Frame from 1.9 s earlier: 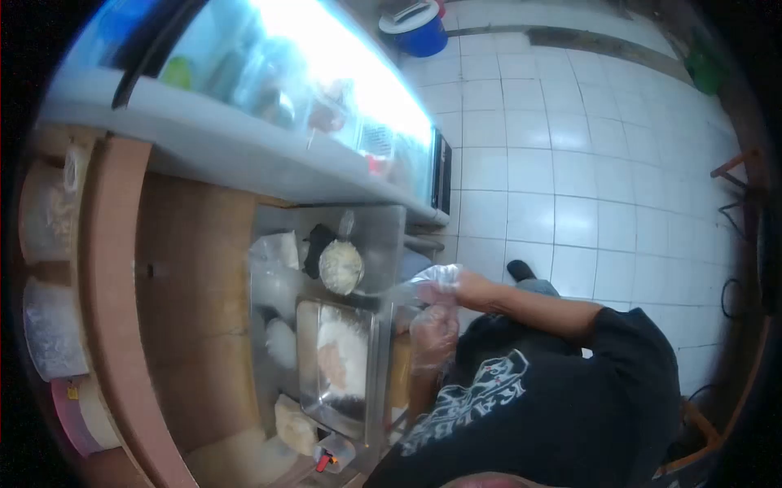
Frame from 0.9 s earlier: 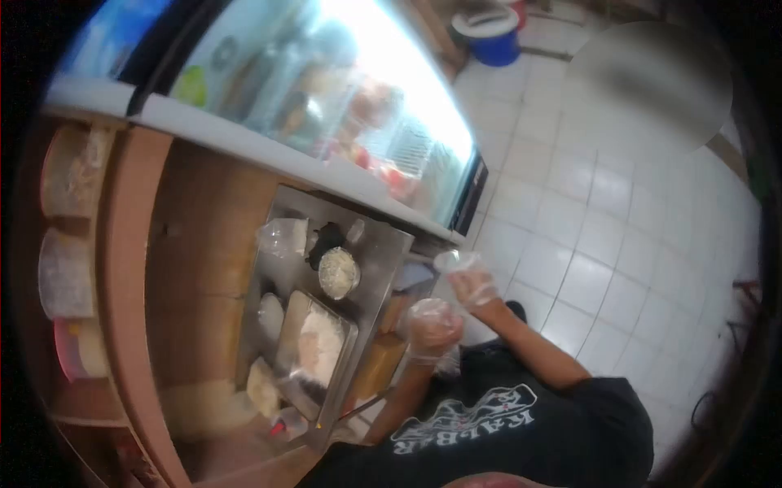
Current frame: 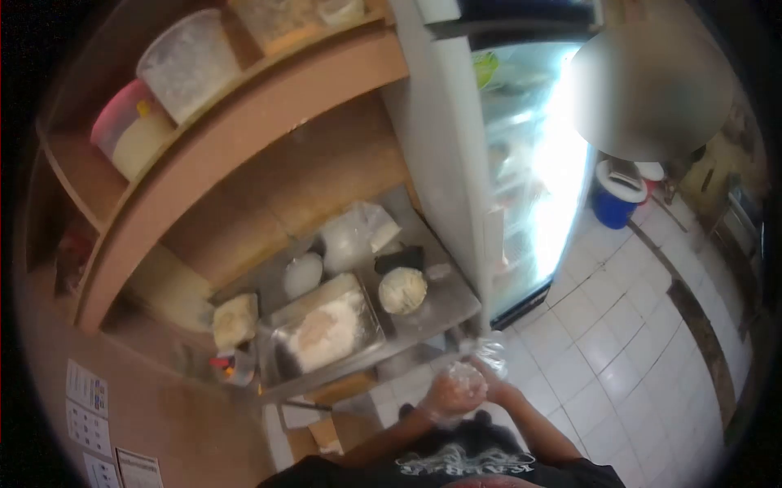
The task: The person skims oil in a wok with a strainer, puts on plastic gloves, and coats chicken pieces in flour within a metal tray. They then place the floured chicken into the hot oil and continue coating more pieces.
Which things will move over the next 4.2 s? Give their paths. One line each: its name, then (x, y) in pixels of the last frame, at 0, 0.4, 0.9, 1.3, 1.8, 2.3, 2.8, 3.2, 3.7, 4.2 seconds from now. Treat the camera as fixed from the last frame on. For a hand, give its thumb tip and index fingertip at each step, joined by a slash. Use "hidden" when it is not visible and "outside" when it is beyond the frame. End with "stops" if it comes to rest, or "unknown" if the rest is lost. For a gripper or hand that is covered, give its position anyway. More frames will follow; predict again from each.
left hand: (484, 387)/(479, 381) (480, 396)/(476, 391) (401, 382)/(403, 378) (305, 349)/(312, 346) (325, 355)/(329, 351) (292, 332)/(298, 333) (296, 330)/(297, 334) (322, 324)/(324, 318) (318, 334)/(318, 336) (301, 337)/(292, 325)
right hand: (465, 380)/(466, 362) (501, 335)/(467, 323) (423, 317)/(402, 306) (327, 327)/(337, 320) (324, 354)/(331, 335) (315, 324)/(315, 316) (320, 314)/(326, 309) (321, 308)/(317, 304) (329, 339)/(330, 329) (335, 322)/(333, 311)

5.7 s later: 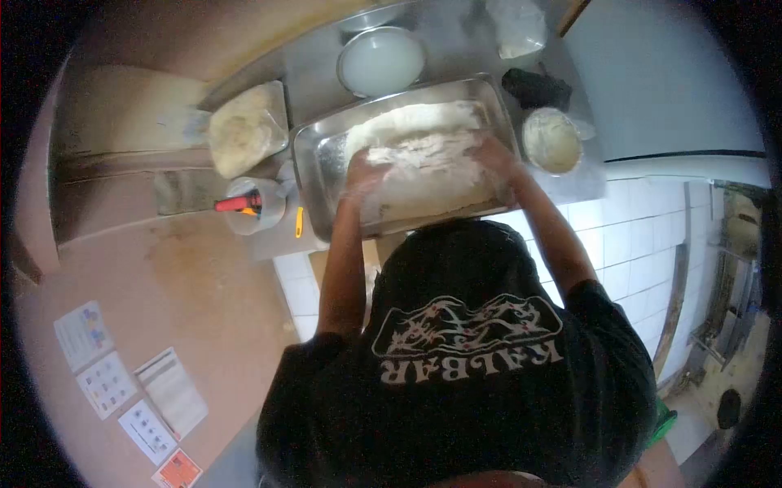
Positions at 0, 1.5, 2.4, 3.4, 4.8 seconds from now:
left hand: (396, 166)/(377, 147) (446, 162)/(429, 141) (412, 148)/(412, 136) (410, 165)/(401, 154) (424, 168)/(406, 148)
right hand: (466, 161)/(463, 138) (434, 175)/(438, 137) (428, 134)/(420, 122) (446, 167)/(444, 143) (445, 173)/(448, 142)

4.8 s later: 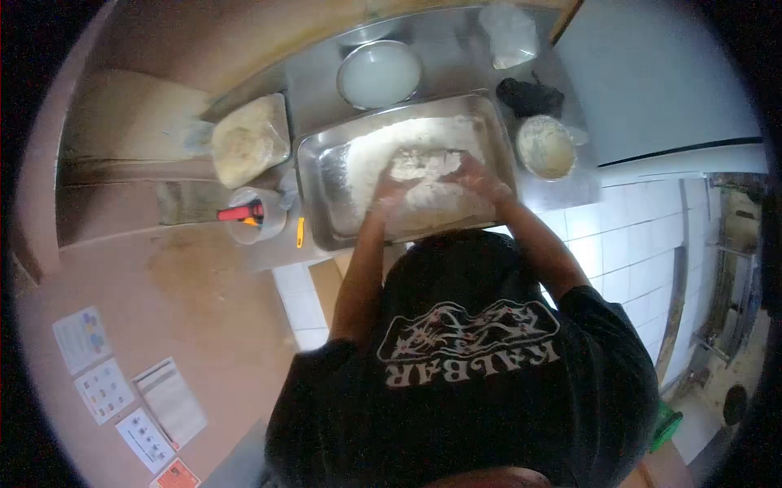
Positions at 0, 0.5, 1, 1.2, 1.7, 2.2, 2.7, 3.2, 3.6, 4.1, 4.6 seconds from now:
pile of raw chicken pieces: (428, 166) (419, 153) (419, 157) (424, 171) (421, 171) (416, 170) (429, 179) (419, 161) (415, 175) (418, 161) (419, 171)
left hand: (422, 176)/(405, 158) (396, 164)/(391, 143) (407, 147)/(409, 140) (376, 164)/(379, 160) (390, 175)/(393, 174) (376, 170)/(370, 154) (427, 184)/(420, 166) (430, 182)/(427, 165) (401, 192)/(392, 186) (393, 141)/(394, 127) (387, 178)/(392, 175)
right hand: (443, 180)/(445, 150) (444, 161)/(436, 147) (440, 156)/(430, 137) (459, 163)/(453, 154) (443, 173)/(438, 150) (453, 168)/(450, 155) (435, 192)/(435, 165) (426, 191)/(425, 149) (457, 175)/(458, 153) (442, 142)/(439, 130) (455, 172)/(454, 168)

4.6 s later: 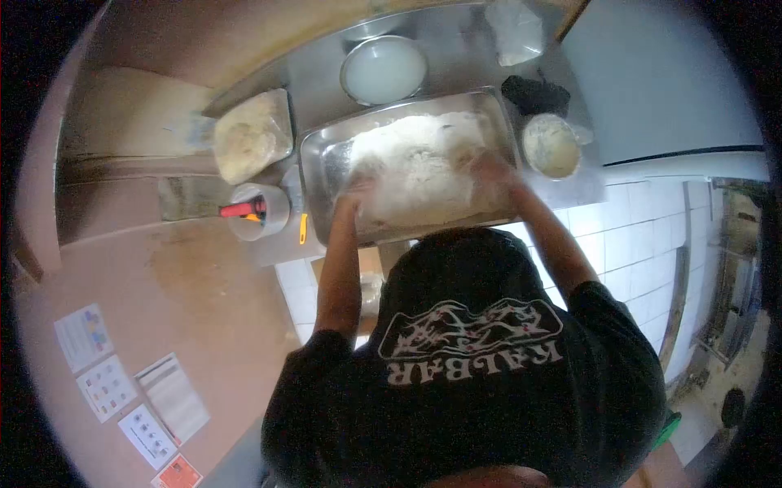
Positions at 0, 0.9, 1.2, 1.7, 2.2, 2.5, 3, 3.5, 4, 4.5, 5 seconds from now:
left hand: (391, 175)/(396, 172) (399, 168)/(398, 163) (401, 215)/(406, 208) (406, 172)/(402, 154) (421, 189)/(415, 170) (410, 170)/(390, 167) (398, 203)/(391, 191) (425, 175)/(418, 171) (432, 192)/(425, 173) (412, 168)/(395, 157) (413, 223)/(413, 216)
right hand: (459, 169)/(458, 165) (454, 168)/(448, 153) (457, 217)/(453, 200) (450, 168)/(447, 153) (435, 182)/(427, 148) (454, 163)/(455, 151) (466, 187)/(458, 165) (446, 172)/(448, 154) (438, 182)/(430, 150) (446, 175)/(454, 151) (469, 205)/(456, 182)

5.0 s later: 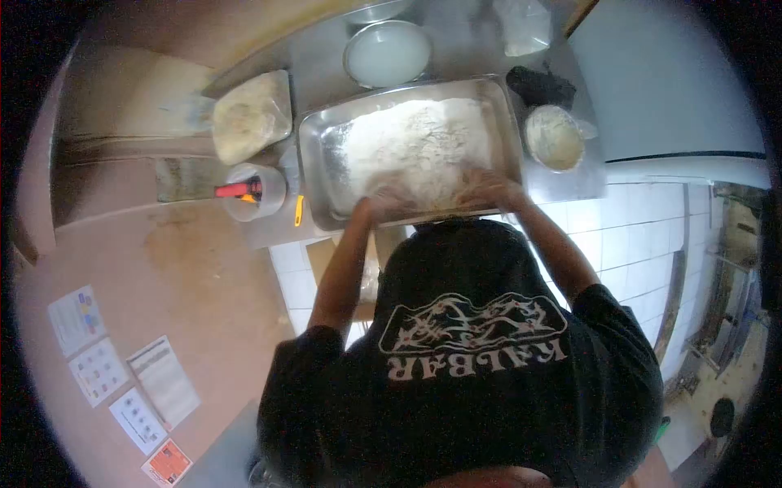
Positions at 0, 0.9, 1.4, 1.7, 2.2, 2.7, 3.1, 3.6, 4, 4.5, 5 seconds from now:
pile of raw chicken pieces: (431, 152) (426, 131) (432, 149) (435, 155) (433, 149) (417, 123) (427, 141) (433, 149) (432, 155) (445, 148) (445, 148)
left hand: (410, 208)/(411, 201) (421, 147)/(412, 124) (410, 146)/(391, 143) (382, 179)/(384, 167) (429, 154)/(423, 151) (400, 131)/(401, 116) (406, 153)/(403, 135) (417, 160)/(401, 143) (410, 147)/(399, 136) (425, 174)/(417, 168) (589, 223)/(586, 231)
right hand: (468, 192)/(456, 167) (437, 146)/(437, 114) (453, 160)/(444, 136) (478, 150)/(471, 145) (454, 155)/(452, 140) (451, 144)/(431, 114) (452, 143)/(447, 117) (459, 147)/(453, 125) (461, 133)/(449, 114) (462, 166)/(461, 151) (641, 231)/(635, 220)

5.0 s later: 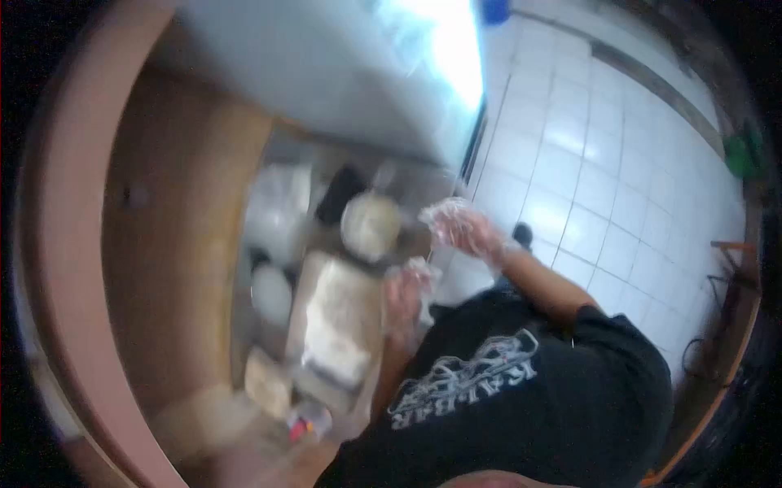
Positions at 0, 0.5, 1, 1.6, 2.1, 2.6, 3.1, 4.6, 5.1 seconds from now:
pile of raw chicken pieces: (345, 311) (345, 311) (345, 311) (345, 311) (345, 311) (345, 311) (345, 311) (325, 337) (332, 321)
left hand: (414, 272)/(425, 273) (544, 96)/(546, 105) (513, 48)/(516, 53) (493, 17)/(493, 26) (531, 2)/(535, 5) (578, 62)/(575, 78) (522, 261)/(515, 263) (317, 350)/(317, 345) (330, 331)/(328, 323)
right hand: (449, 209)/(435, 212) (643, 178)/(635, 175) (662, 165)/(658, 165) outside outside/(510, 7) (537, 74)/(539, 96) (432, 251)/(414, 281) (328, 336)/(318, 326) (339, 328)/(330, 308)

